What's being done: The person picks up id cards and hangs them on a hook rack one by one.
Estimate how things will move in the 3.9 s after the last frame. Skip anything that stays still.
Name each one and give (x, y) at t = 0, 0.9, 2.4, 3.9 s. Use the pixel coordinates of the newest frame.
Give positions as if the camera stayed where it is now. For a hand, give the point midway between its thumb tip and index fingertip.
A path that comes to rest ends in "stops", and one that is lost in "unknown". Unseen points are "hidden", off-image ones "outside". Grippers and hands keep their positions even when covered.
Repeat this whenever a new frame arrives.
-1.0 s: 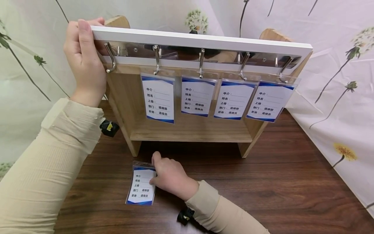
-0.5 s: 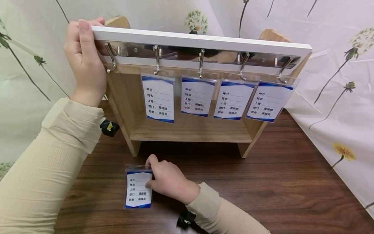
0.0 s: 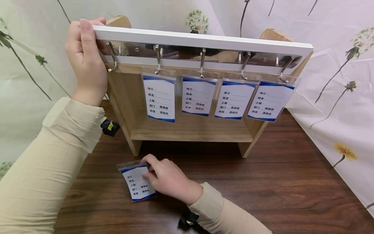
blue and white ID card in clear sleeve: (138, 181) (132, 157) (122, 104) hidden
right hand: (135, 169) (134, 149) (117, 85) unknown

